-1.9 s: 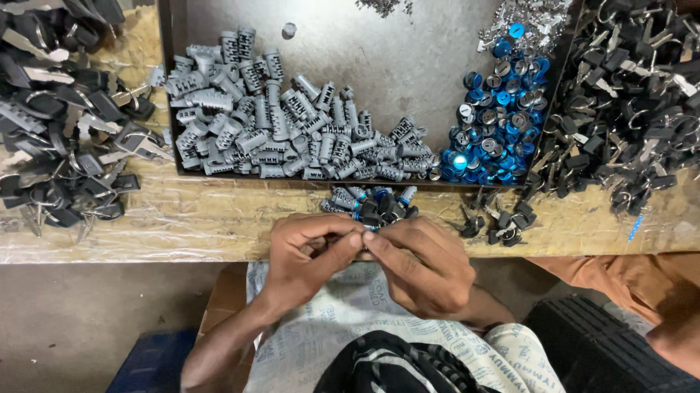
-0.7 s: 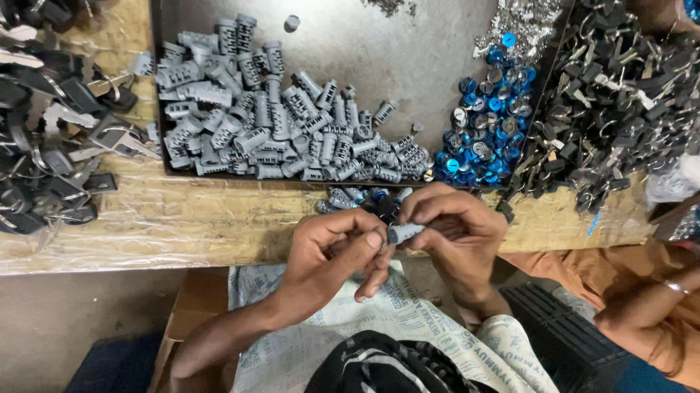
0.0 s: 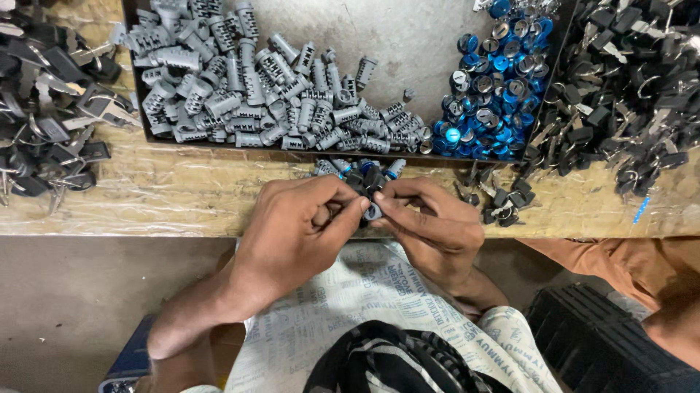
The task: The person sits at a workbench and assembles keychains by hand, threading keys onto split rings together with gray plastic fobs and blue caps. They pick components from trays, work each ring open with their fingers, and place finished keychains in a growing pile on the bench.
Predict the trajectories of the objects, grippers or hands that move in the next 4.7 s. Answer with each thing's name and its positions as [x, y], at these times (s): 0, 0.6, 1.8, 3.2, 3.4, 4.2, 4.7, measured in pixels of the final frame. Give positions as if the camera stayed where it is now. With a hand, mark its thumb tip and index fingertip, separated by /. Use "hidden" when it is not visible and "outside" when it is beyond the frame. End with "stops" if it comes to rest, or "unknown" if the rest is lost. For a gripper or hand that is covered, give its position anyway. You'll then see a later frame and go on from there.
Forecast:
bunch of black keys with lock cylinders: [363, 177] [363, 177] [363, 177] [363, 177] [363, 177] [363, 177] [361, 202]
gray lock cylinder: [373, 211] [351, 220] [287, 179] [330, 226] [359, 230] [369, 275] [305, 208]
blue lock cap: hidden hidden hidden hidden [382, 221] [372, 272] [308, 206]
left hand: [360, 206]/[352, 207] [346, 222]/[338, 209] [283, 177]/[280, 165] [325, 223]/[328, 209] [353, 233]/[355, 226] [367, 266]/[380, 257] [308, 201]/[310, 190]
right hand: [384, 214]/[379, 197] [355, 226]/[368, 206] [425, 36]/[443, 6] [412, 117]/[410, 98] [391, 226]/[397, 213] [373, 273]/[382, 276] [391, 215]/[405, 200]

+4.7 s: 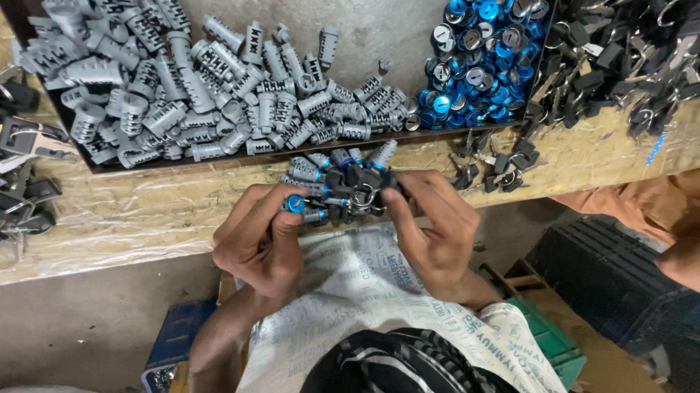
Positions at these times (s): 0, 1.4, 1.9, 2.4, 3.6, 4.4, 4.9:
bunch of black keys with lock cylinders: [352, 189] [364, 195] [367, 195] [366, 190] [380, 174] stops
gray lock cylinder: [292, 205] [321, 185] [331, 162] [339, 163] hidden hidden hidden
blue lock cap: [295, 203] [329, 183] [339, 161] [346, 161] hidden hidden hidden
left hand: [294, 198]/[295, 185] [324, 191]/[316, 169] [323, 165]/[332, 141] [339, 158]/[339, 143] [319, 186]/[319, 178] [278, 171]/[274, 160] [333, 175]/[340, 176]
right hand: [387, 196]/[400, 178] [367, 175]/[357, 157] [367, 158]/[356, 133] [372, 149]/[362, 128] outside outside [382, 126]/[382, 128]

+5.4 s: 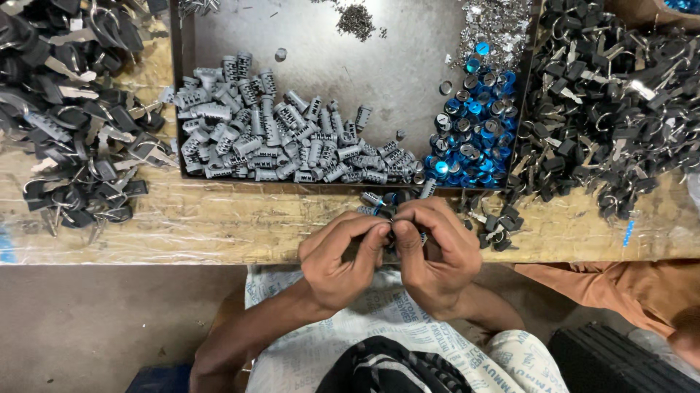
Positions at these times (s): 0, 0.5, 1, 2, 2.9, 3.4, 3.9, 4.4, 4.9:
gray lock cylinder: hidden hidden hidden hidden hidden hidden [391, 170] [392, 240] [381, 239]
left hand: [383, 223]/[383, 221] [365, 222]/[360, 216] [340, 204]/[342, 200] [314, 205]/[321, 211] [346, 226]/[354, 222] [334, 218]/[337, 218] [338, 220]/[349, 227] [371, 236]/[374, 245] [367, 238]/[364, 243]
right hand: [398, 217]/[403, 216] [376, 212]/[382, 210] [361, 207]/[369, 189] [312, 147]/[311, 133] [365, 230]/[359, 216] [380, 113]/[385, 100] [388, 176]/[390, 153] [389, 245]/[402, 221] [380, 248]/[391, 228]

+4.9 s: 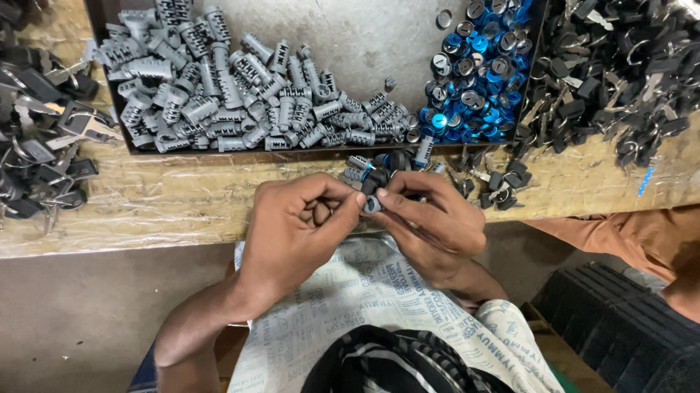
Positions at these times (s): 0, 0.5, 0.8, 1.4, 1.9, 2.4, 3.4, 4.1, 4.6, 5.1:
bunch of black keys with lock cylinders: [388, 172] [388, 172] [388, 172] [388, 172] [388, 172] [388, 172] [384, 188] [379, 184] [379, 186] hidden
gray lock cylinder: [372, 204] [360, 211] [324, 197] [315, 184] [357, 207] [377, 253] [332, 196] [339, 195] [351, 221] hidden
blue lock cap: hidden hidden hidden hidden [377, 189] [364, 192] [339, 196] [345, 194] [356, 221] hidden
left hand: [356, 203]/[353, 209] [373, 224]/[351, 201] [322, 195]/[324, 184] [315, 188]/[311, 178] [354, 212]/[350, 202] [378, 267]/[381, 250] [341, 199]/[345, 187] [346, 194]/[351, 181] [351, 227]/[359, 208] [265, 188]/[286, 193]
right hand: [371, 213]/[383, 192] [353, 210]/[366, 197] [428, 127]/[421, 124] outside [390, 186]/[398, 176] [367, 283]/[387, 255] [395, 190]/[395, 193] [381, 200]/[384, 199] [375, 221]/[379, 221] outside

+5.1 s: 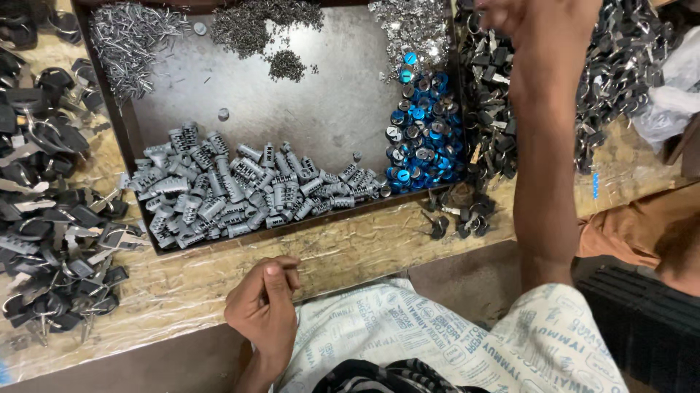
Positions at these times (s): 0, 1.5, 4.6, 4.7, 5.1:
left hand: [274, 261]/[292, 261] [331, 241]/[337, 248] [329, 243]/[333, 250] [339, 246]/[341, 249] [429, 237]/[422, 217]
right hand: [506, 1]/outside [492, 128]/[552, 101] [625, 183]/[634, 187] [660, 193]/[666, 197] [668, 226]/[653, 213]

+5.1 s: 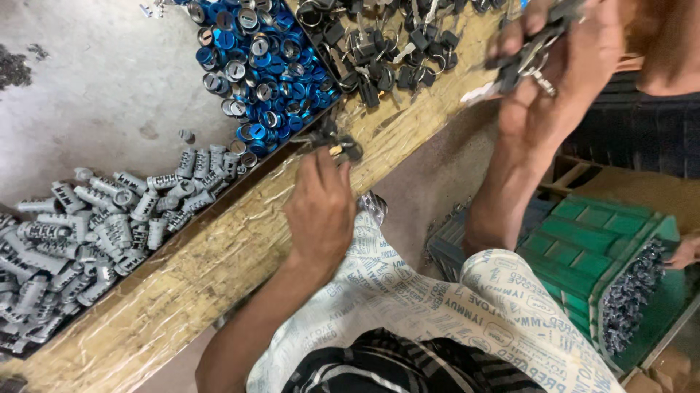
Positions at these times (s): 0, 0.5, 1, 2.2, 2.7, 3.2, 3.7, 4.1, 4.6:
small bunch of black keys: [346, 150] [339, 186] [309, 235] [286, 224] [287, 223] [282, 222] [282, 221] [281, 222] [283, 234]
black keys on a ring: [534, 52] [360, 172] hidden hidden hidden hidden hidden hidden hidden
black keys on a ring: hidden hidden hidden hidden hidden outside outside outside [313, 231]
left hand: [346, 164]/[326, 147] [359, 205]/[323, 149] [302, 206]/[296, 201] [262, 212]/[260, 212] [268, 213]/[265, 212] [262, 212]/[261, 210] [256, 211]/[255, 215] [255, 212]/[253, 215] [263, 247]/[254, 236]
right hand: [602, 26]/[583, 15] [368, 169]/[358, 151] [361, 79]/[368, 24] outside [350, 46]/outside outside outside outside [315, 228]/[285, 194]

